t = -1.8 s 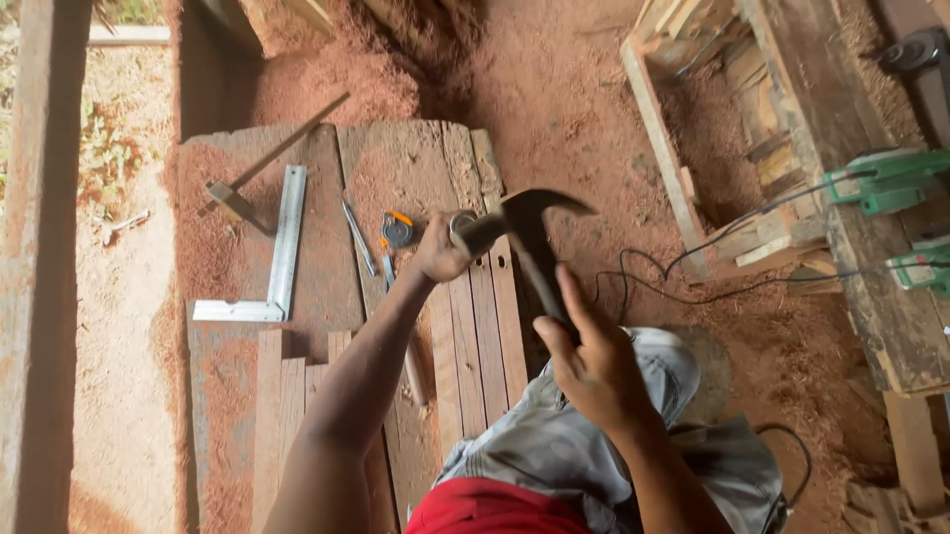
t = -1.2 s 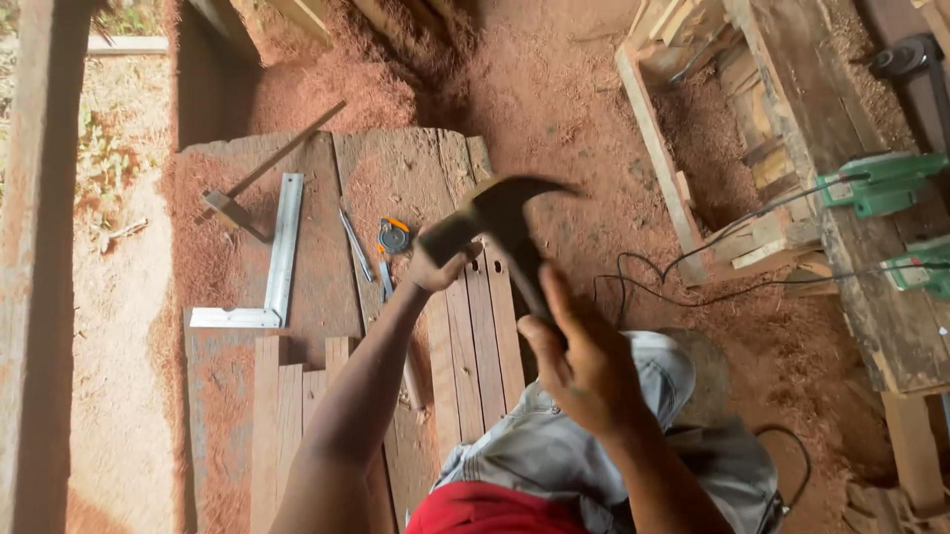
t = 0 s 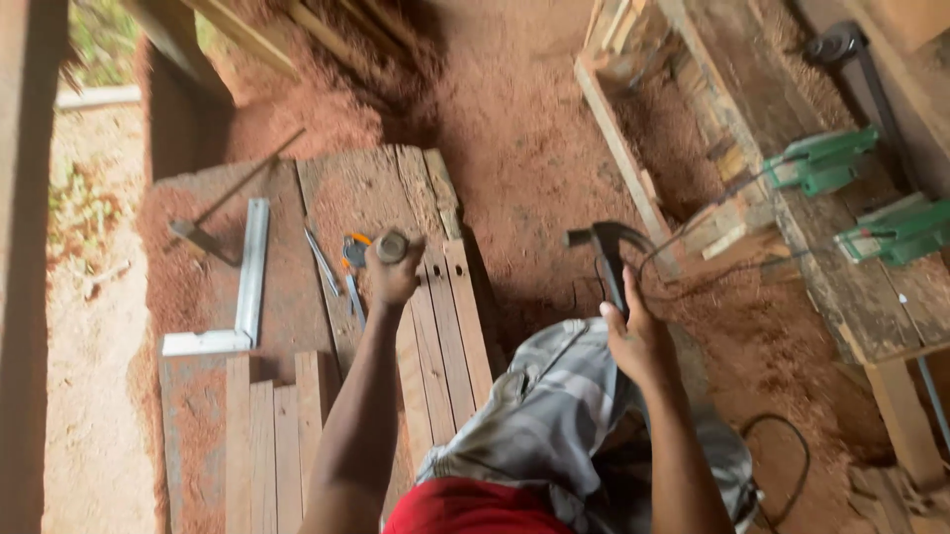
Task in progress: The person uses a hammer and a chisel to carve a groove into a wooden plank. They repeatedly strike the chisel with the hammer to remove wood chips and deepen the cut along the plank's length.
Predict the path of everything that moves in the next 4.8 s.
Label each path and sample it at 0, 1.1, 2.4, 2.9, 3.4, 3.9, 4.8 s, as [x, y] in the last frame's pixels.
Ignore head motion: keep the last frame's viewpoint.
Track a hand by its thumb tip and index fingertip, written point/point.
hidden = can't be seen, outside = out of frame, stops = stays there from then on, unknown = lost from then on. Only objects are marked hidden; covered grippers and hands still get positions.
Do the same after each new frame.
wide chisel with metal-ringed handle: [393, 254] [392, 253] [374, 248] [337, 354] [328, 359] stops
narrow chisel with dark wooden handle: [355, 301] [355, 301] [355, 301] [355, 301] [369, 360] [339, 238] [380, 223]
left hand: [421, 240]/[410, 257] [424, 253]/[412, 265] [391, 236]/[383, 224] [358, 410]/[380, 394] [370, 382]/[386, 371] [371, 226]/[363, 213] [407, 213]/[406, 195]

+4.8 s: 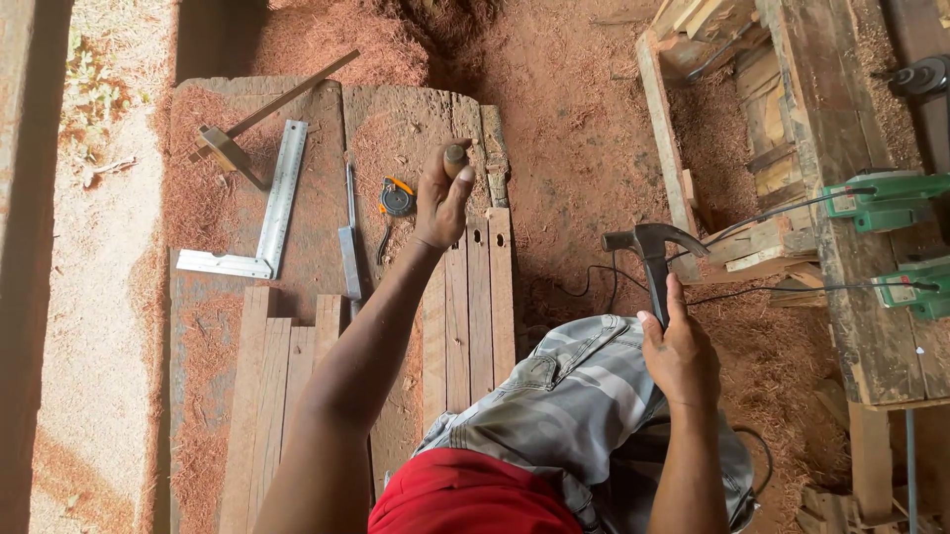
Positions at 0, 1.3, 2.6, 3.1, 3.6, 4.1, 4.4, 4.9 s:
claw hammer: [661, 300] [660, 302] [509, 298] [656, 325] [673, 316] [667, 334] stops
narrow chisel with dark wooden handle: [454, 175] [422, 197] [461, 272] [466, 190] [472, 135] [460, 148] [451, 185] [444, 186]
left hand: [472, 168]/[469, 147] [443, 166]/[434, 187] [467, 244]/[464, 242] [470, 170]/[457, 189] [460, 95]/[464, 116] [476, 124]/[456, 126] [462, 158]/[444, 184] [463, 170]/[442, 188]
right hand: [643, 313]/[677, 273] [642, 316]/[675, 275] [516, 334]/[529, 283] [638, 330]/[666, 293] [654, 322]/[686, 290] [648, 330]/[686, 298] stops

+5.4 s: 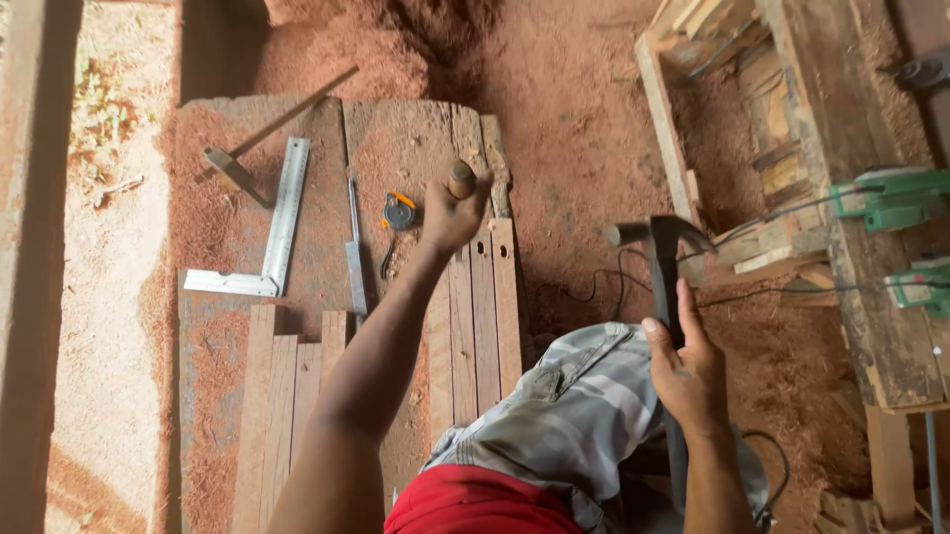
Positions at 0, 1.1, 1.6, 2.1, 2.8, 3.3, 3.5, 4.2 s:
claw hammer: [668, 317] [551, 299] [522, 290] [659, 321] [662, 327] [675, 334] [681, 321] [675, 314]
narrow chisel with dark wooden handle: [460, 193] [464, 239] [449, 247] [468, 156] [457, 316] [391, 195] [404, 177] [478, 195]
left hand: [489, 170]/[471, 188] [491, 220]/[474, 229] [489, 216]/[475, 222] [482, 139]/[478, 143] [462, 336]/[468, 320] [429, 169]/[408, 167] [422, 146]/[405, 145] [507, 182]/[489, 191]
right hand: [653, 310]/[691, 271] [545, 316]/[561, 270] [525, 310]/[538, 252] [641, 317]/[668, 278] [649, 323]/[675, 287] [659, 327]/[691, 289] [661, 323]/[692, 287] [655, 314]/[686, 273]

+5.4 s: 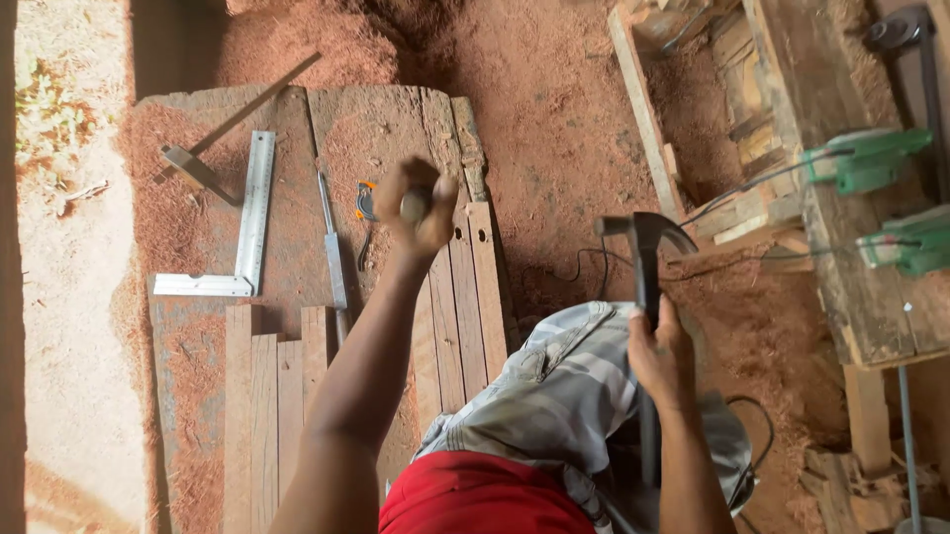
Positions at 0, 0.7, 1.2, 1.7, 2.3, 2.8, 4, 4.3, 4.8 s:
claw hammer: [647, 309] [499, 300] [502, 285] [630, 320] [638, 326] [640, 321] stops
narrow chisel with dark wooden handle: [420, 209] [290, 296] [328, 275] [459, 207] [475, 185] [492, 190] [495, 184] [434, 183] [484, 184]
left hand: [449, 182]/[434, 195] [306, 301]/[306, 287] [344, 269]/[343, 262] [494, 198]/[467, 208] [510, 172]/[476, 188] [527, 187]/[497, 196] [522, 181]/[501, 189] [463, 171]/[446, 187] [509, 183]/[483, 189]
right hand: [630, 312]/[648, 285] [493, 321]/[501, 266] [486, 283]/[505, 233] [610, 327]/[620, 314] [619, 324]/[620, 320] [623, 324]/[622, 317] [625, 318]/[624, 310] stops

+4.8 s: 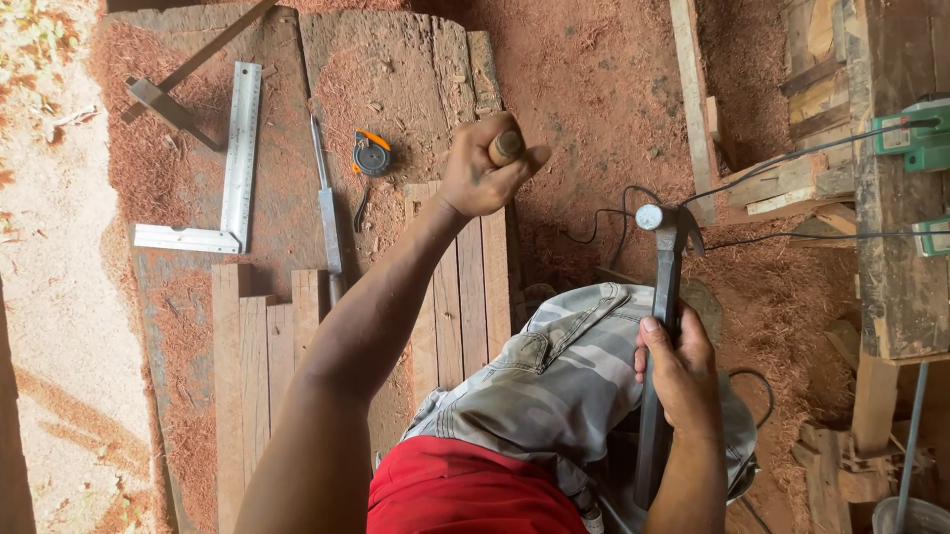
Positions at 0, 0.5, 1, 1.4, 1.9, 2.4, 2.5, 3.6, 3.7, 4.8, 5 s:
claw hammer: [665, 316] [665, 314] [664, 316] [665, 315] [666, 316] [671, 306] [696, 290] [697, 157] [522, 242] [837, 234] [523, 255]
narrow chisel with dark wooden handle: [502, 156] [519, 170] [494, 162] [532, 167] [477, 155] [522, 173] [521, 171] [488, 164] [463, 195] [485, 186] [457, 213]
left hand: [532, 156]/[500, 163] [549, 171]/[517, 174] [527, 158]/[493, 165] [561, 169]/[536, 170] [511, 146]/[479, 156] [550, 172]/[523, 177] [550, 171]/[521, 175] [516, 165]/[506, 162] [511, 172]/[519, 153] [516, 170]/[491, 181] [503, 192]/[501, 186]
right hand: [647, 319]/[648, 303] [644, 318]/[646, 304] [644, 319]/[650, 303] [641, 318]/[651, 303] [642, 321]/[654, 303] [646, 312]/[684, 267] [664, 307]/[724, 254] [594, 252]/[610, 218] [519, 273]/[530, 213] [640, 248]/[721, 172] [527, 282]/[542, 222]

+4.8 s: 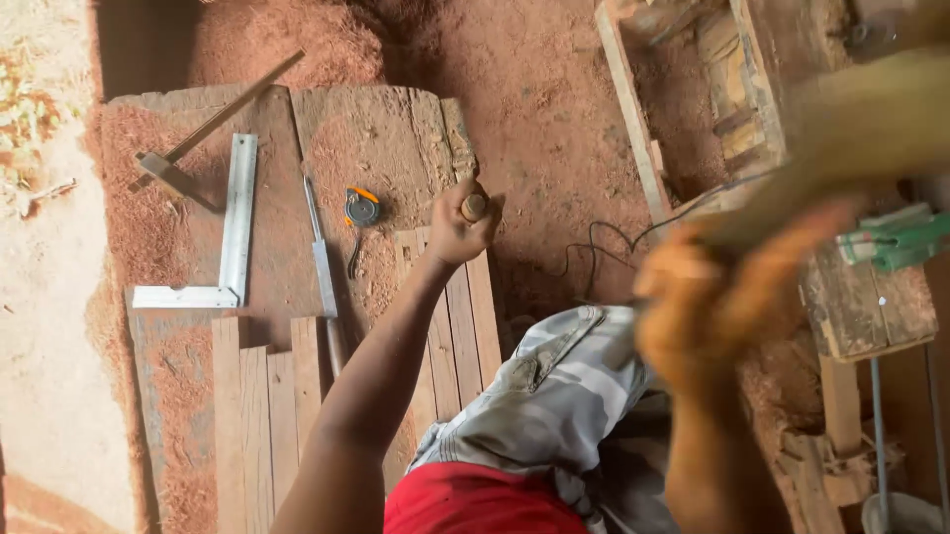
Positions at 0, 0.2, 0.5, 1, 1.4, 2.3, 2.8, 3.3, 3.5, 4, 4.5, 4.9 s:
claw hammer: [772, 215] [513, 268] [628, 292] [643, 299] [645, 298] [642, 294] [642, 294] [644, 295] [643, 295] [644, 297] [716, 257] [594, 248]
narrow chisel with dark wooden handle: [472, 214] [449, 241] [457, 200] [450, 191] [467, 147] [491, 165] [492, 169] [490, 165] [490, 168] [505, 172] [528, 171] [482, 186]
left hand: [499, 196]/[478, 208] [490, 217]/[487, 212] [486, 182]/[466, 198] [490, 181]/[464, 203] [497, 139]/[486, 149] [525, 159]/[508, 160] [526, 162]/[512, 157] [523, 160]/[508, 157] [524, 163]/[510, 161] [537, 172]/[523, 169] [556, 178]/[539, 174] [515, 191]/[515, 171]
right hand: [613, 247]/[671, 175] [519, 292]/[527, 237] [614, 308]/[634, 261] [630, 294]/[657, 255] [628, 297]/[655, 257] [624, 295]/[655, 255] [625, 292]/[656, 254] [626, 294]/[657, 255] [625, 295]/[657, 256] [628, 294]/[659, 256] [674, 273]/[731, 229] [581, 275]/[610, 213]

